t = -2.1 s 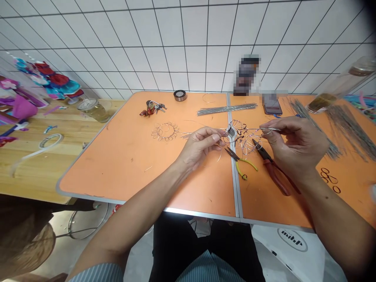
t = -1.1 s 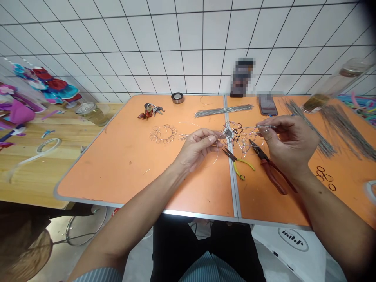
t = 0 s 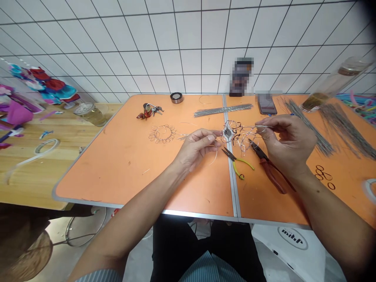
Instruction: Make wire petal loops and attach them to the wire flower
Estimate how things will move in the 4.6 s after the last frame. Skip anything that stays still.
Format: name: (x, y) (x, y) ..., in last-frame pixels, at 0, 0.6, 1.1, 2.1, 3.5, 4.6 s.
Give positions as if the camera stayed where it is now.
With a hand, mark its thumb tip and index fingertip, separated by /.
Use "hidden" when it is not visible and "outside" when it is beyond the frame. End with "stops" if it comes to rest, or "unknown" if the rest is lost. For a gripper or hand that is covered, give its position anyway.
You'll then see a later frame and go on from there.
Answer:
tangled bundle of copper wire: (241, 138) (243, 135) (243, 137) (270, 128) stops
thin wire strand: (216, 148) (212, 147) (220, 152) (214, 146) (220, 144) (222, 152)
left hand: (218, 136)/(212, 139) (219, 136)/(213, 140) (224, 144)/(219, 147) (220, 141)/(213, 141) (219, 140)/(212, 140) (219, 138)/(213, 139)
right hand: (259, 129)/(261, 126) (260, 125)/(260, 124) (260, 125)/(259, 124) (287, 117)/(288, 115) (235, 143)/(230, 140) (225, 152)/(226, 156)

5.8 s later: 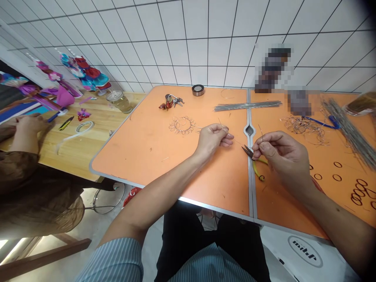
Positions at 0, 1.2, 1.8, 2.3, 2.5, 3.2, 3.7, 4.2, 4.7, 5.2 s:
tangled bundle of copper wire: (301, 127) (301, 127) (302, 126) (292, 120) stops
small looped copper wire piece: hidden hidden hidden (327, 135) (329, 133) (315, 140) stops
left hand: (228, 129)/(228, 131) (219, 145)/(221, 146) (221, 144)/(220, 148) (222, 144)/(221, 147) (222, 143)/(221, 146) (223, 140)/(221, 144) (222, 149)/(221, 151) (217, 127)/(217, 129) (211, 114)/(208, 117) (215, 115)/(216, 116)
right hand: (258, 144)/(259, 145) (331, 120)/(331, 117) (321, 122)/(317, 122) (347, 120)/(342, 121) (318, 137)/(323, 136) (329, 138)/(325, 140) (302, 134)/(298, 131) (250, 144)/(244, 146) (231, 143)/(230, 147) (264, 126)/(259, 125)

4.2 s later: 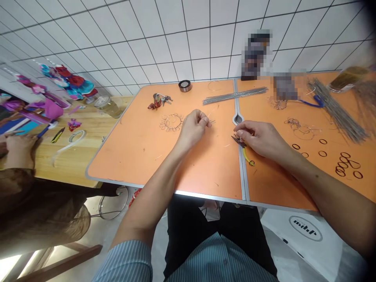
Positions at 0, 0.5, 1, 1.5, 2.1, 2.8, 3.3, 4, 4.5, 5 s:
small looped copper wire piece: (293, 123) (293, 123) (293, 123) (293, 123) (293, 123) (293, 123) (295, 124) (283, 115) (228, 133) (227, 127)
left hand: (205, 119)/(205, 122) (198, 107)/(196, 111) (201, 108)/(202, 109) (217, 111)/(217, 119) (216, 110)/(217, 113) (212, 115)/(212, 116) (222, 140)/(212, 146) (216, 138)/(214, 139) (229, 129)/(228, 132) (225, 119)/(224, 121)
right hand: (239, 132)/(234, 135) (222, 134)/(222, 138) (250, 113)/(246, 113) (242, 106)/(240, 112) (241, 105)/(239, 113) (240, 116)/(240, 122) (305, 129)/(302, 125) (284, 116)/(282, 116) (233, 134)/(231, 134) (229, 128)/(228, 129)

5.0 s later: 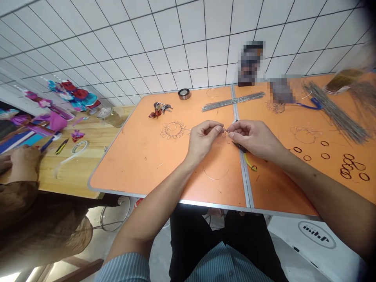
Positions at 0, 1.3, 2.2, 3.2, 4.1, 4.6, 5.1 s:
right hand: (229, 134)/(227, 134) (233, 128)/(230, 130) (231, 128)/(231, 130) (230, 124)/(236, 127) (226, 129)/(229, 128) (225, 129)/(232, 134) (228, 126)/(235, 132)

